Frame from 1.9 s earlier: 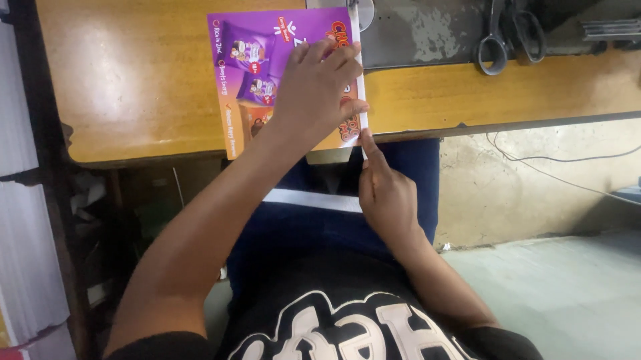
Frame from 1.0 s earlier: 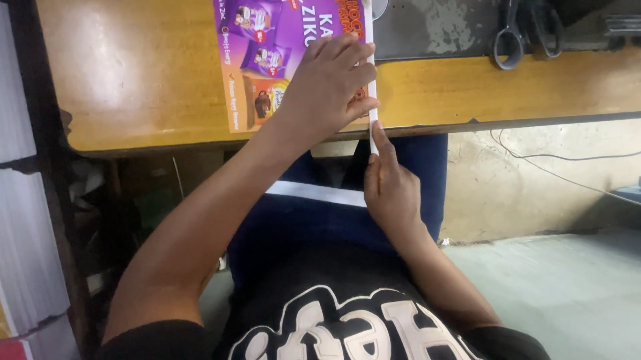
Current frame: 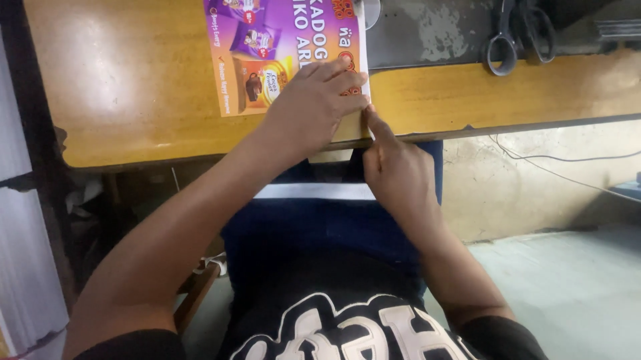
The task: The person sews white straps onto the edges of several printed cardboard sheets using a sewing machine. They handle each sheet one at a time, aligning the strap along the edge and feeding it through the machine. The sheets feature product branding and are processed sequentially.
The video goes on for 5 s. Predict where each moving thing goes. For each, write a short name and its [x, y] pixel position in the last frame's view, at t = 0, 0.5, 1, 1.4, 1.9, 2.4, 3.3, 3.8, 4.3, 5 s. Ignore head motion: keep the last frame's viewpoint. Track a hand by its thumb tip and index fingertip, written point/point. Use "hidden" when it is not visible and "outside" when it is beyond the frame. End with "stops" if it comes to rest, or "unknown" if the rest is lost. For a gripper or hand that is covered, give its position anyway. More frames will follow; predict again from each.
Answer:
purple and orange Kadogo sheet: [286, 40] [285, 12] outside outside outside outside stops
long white strap: [367, 98] [364, 69] [365, 41] [363, 35] [369, 96] [370, 112] [369, 118] [370, 121] [369, 111] [368, 103]
left hand: [342, 112]/[364, 104] [340, 75]/[361, 73] [334, 32]/[358, 32] [349, 31]/[360, 30] [361, 54]/[363, 52] [379, 75]/[361, 54] [384, 135]/[370, 106] [384, 134]/[371, 107] [383, 122]/[370, 96] [377, 128]/[356, 86]
right hand: [378, 149]/[371, 109] [375, 112]/[367, 77] [369, 76]/[365, 42] [366, 69]/[363, 45] [382, 149]/[377, 110] [377, 180]/[377, 137] [372, 183]/[366, 149] [375, 182]/[368, 150] [375, 174]/[369, 139] [372, 166]/[370, 146]

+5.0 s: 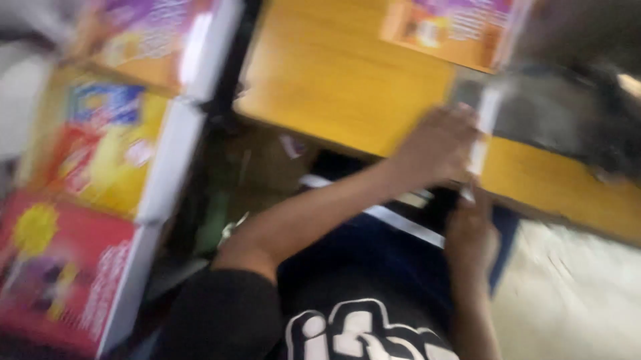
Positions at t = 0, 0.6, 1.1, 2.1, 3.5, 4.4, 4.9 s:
yellow biscuit advert sheet: [98, 142] [98, 142] [106, 137] [409, 125] [417, 134] [417, 132] [424, 119]
long white strap: [479, 155] [482, 160] [479, 165] [480, 175] [479, 188] [481, 172] [484, 162]
left hand: [477, 178]/[474, 138] [148, 205]/[81, 174] [155, 205]/[138, 182] [449, 182]/[456, 171] [468, 173]/[479, 154] [483, 183]/[488, 146] [490, 166]/[494, 135]
right hand: [459, 208]/[463, 191] [469, 213]/[477, 185] [465, 217]/[474, 188] [474, 214]/[482, 189] [474, 213]/[484, 186] [465, 222]/[474, 190] [464, 215]/[476, 187]

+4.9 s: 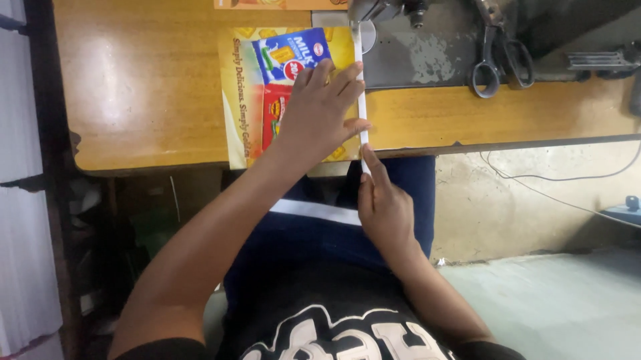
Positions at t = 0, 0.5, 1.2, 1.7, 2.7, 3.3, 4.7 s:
yellow biscuit advert sheet: [291, 96] [288, 64] [286, 31] [283, 7] outside stops
long white strap: [364, 120] [360, 110] [359, 80] [357, 63] [360, 128] [363, 142] [365, 120]
left hand: [372, 121]/[362, 88] [355, 132]/[358, 122] [348, 88]/[357, 86] [351, 80]/[356, 74] [367, 102]/[359, 86] [377, 154]/[365, 129] [335, 151]/[337, 119]
right hand: [366, 180]/[364, 148] [366, 160]/[358, 130] [368, 114]/[357, 92] [362, 102]/[357, 82] [370, 188]/[368, 150] [365, 192]/[363, 166] [367, 171]/[370, 142]

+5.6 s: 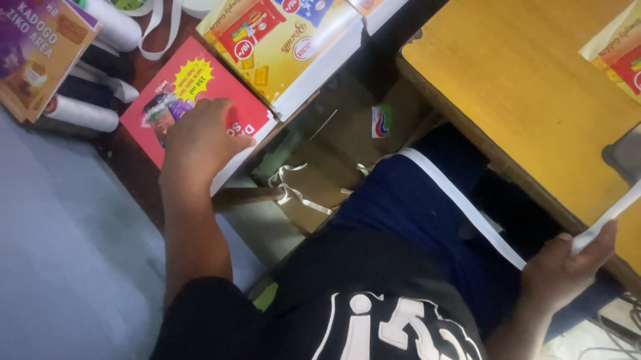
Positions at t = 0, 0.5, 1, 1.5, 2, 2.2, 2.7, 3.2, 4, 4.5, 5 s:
red soy sauce advert sheet: [195, 112] [194, 111] outside [559, 133] [577, 136] [569, 152] [571, 151] stops
long white strap: [606, 220] [606, 217] [620, 203] [615, 221] [617, 214] [622, 219] [625, 219] [626, 219] [613, 217] [618, 212] [622, 206]
left hand: [252, 139]/[230, 114] [219, 91]/[217, 121] [529, 25]/[550, 8] [638, 184]/[634, 176] [525, 218]/[587, 196] [544, 244]/[589, 214] [562, 240]/[591, 210] [602, 215]/[633, 190] [607, 207]/outside [609, 208]/outside [617, 221]/outside
right hand: [568, 242]/[612, 223] [567, 241]/[613, 221] [569, 238]/[606, 224] [582, 234]/[619, 215] [586, 239]/[613, 220] [608, 243]/[622, 220] [611, 238]/[629, 219] [610, 237]/[630, 219] [592, 238]/[614, 220] [585, 238]/[613, 219] [584, 237]/[607, 220]

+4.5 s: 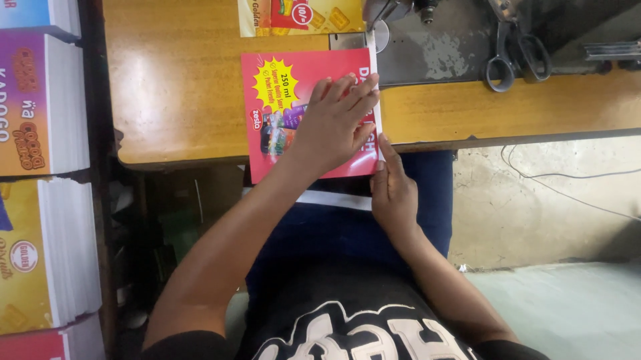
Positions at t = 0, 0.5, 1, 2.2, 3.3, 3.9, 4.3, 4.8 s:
red soy sauce advert sheet: [311, 114] [311, 115] [311, 112] [304, 87] [301, 26] outside [295, 26] [293, 25]
long white strap: [379, 128] [378, 121] [377, 118] [377, 131] [372, 82] [371, 67] [377, 117] [377, 129]
left hand: [375, 126]/[378, 95] [387, 130]/[376, 92] [382, 131]/[377, 94] [382, 115]/[372, 82] [355, 96]/[369, 91] [355, 55]/[365, 48] [360, 87]/[380, 73] [385, 101]/[373, 89]
right hand: [380, 166]/[381, 137] [379, 165]/[380, 139] [379, 166]/[377, 141] [388, 184]/[380, 147] [381, 121]/[373, 94] [378, 81]/[369, 61] [385, 133]/[376, 104] [387, 180]/[384, 146]

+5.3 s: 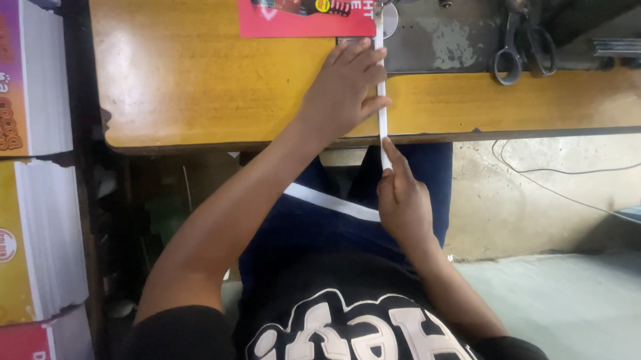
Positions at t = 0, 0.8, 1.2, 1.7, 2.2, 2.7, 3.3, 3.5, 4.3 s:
long white strap: [383, 124] [383, 118] [382, 105] [383, 104] [383, 105] [383, 105] [381, 82] [381, 71] [386, 81]
left hand: [389, 101]/[384, 78] [395, 108]/[383, 89] [391, 112]/[385, 101] [377, 122]/[386, 114] [375, 124]/[388, 116] [369, 112]/[386, 106] [369, 89]/[383, 82] [369, 77]/[381, 70] [356, 13]/[364, 20]
right hand: [390, 176]/[386, 142] [387, 170]/[385, 133] [384, 156]/[381, 122] [383, 156]/[383, 121] [387, 157]/[387, 120] [387, 153]/[387, 114] [387, 127]/[380, 96] [388, 113]/[379, 83] [412, 95]/[400, 93]

